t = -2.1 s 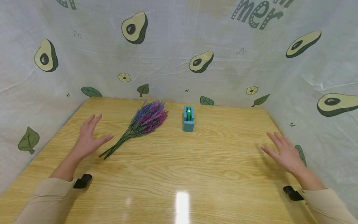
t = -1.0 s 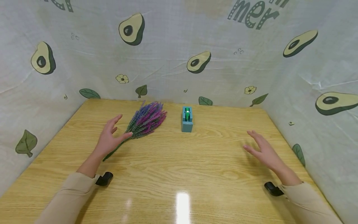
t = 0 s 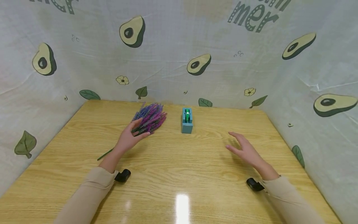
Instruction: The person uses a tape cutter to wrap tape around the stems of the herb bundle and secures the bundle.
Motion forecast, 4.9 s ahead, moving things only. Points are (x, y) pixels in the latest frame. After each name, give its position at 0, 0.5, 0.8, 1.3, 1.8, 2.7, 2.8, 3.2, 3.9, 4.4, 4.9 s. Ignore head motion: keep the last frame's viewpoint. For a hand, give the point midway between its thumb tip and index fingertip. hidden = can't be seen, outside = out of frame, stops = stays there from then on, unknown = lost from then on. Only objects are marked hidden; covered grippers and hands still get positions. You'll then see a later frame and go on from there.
left hand: (144, 126) (155, 127) (161, 128) (168, 126) (175, 124) (184, 120) stops
right hand: (230, 140) (222, 140) (217, 139) (210, 137) (202, 134) (195, 127) (195, 126) (191, 125) stops

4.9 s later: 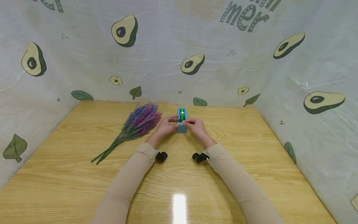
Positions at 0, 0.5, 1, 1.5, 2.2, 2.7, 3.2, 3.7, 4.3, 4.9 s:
strip of clear tape: (182, 121) (183, 120) (183, 123) (183, 127) (184, 131) (183, 135) (183, 139) (183, 144) stops
left hand: (180, 120) (180, 119) (180, 120) (180, 120) (180, 120) (180, 120) (180, 120) (180, 120) (180, 120) (171, 121)
right hand: (184, 123) (184, 122) (185, 127) (184, 133) (187, 141) (187, 147) (185, 156) (184, 167) (185, 172) (185, 172)

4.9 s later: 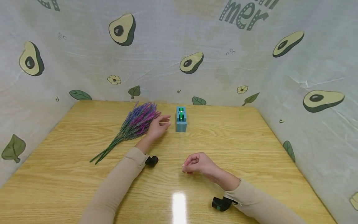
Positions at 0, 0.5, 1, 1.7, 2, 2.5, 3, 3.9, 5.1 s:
purple lavender bundle: (133, 127) (133, 127) (133, 127) (133, 127) (133, 127) (134, 129) (134, 128) (136, 125) (138, 148)
strip of clear tape: (182, 145) (182, 145) (182, 145) (182, 146) (182, 146) (182, 145) (182, 145) (182, 146) (185, 136)
left hand: (170, 120) (161, 121) (144, 123) (116, 134) (116, 138) (117, 141) (116, 141) (117, 136) (114, 152)
right hand: (184, 172) (184, 172) (184, 172) (185, 173) (184, 173) (184, 173) (184, 173) (184, 173) (193, 151)

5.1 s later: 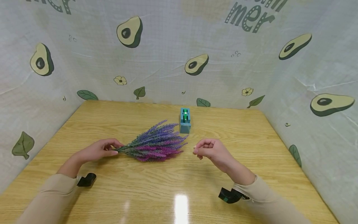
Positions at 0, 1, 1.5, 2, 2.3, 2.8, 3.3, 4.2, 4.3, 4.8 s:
purple lavender bundle: (144, 147) (184, 151) (198, 153) (209, 153) (210, 152) (211, 149) (212, 144) (225, 146) (227, 147) (229, 149)
strip of clear tape: (190, 137) (190, 130) (190, 131) (189, 131) (189, 132) (189, 132) (189, 134) (188, 142) (188, 143) (187, 145)
left hand: (119, 151) (161, 151) (178, 150) (190, 149) (189, 150) (178, 149) (176, 144) (187, 146) stops
right hand: (197, 152) (197, 141) (195, 143) (195, 143) (195, 143) (194, 144) (194, 146) (192, 160) (192, 161) (190, 166)

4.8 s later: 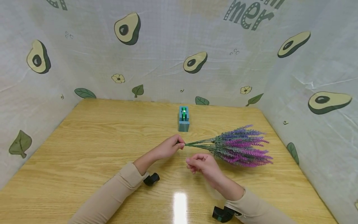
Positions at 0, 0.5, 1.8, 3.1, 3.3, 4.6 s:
purple lavender bundle: (227, 147) (229, 153) (234, 153) (233, 155) (232, 155) (234, 150)
right hand: (188, 164) (187, 166) (182, 174) (196, 155) stops

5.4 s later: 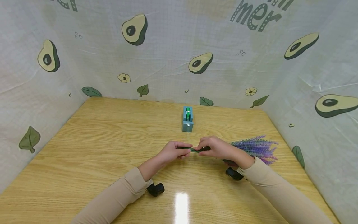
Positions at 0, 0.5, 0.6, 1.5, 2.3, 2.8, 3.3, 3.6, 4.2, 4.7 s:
purple lavender bundle: (238, 151) (239, 150) (239, 150) (241, 153) (238, 148) (239, 154) (237, 148) (237, 147) (230, 155) (227, 136)

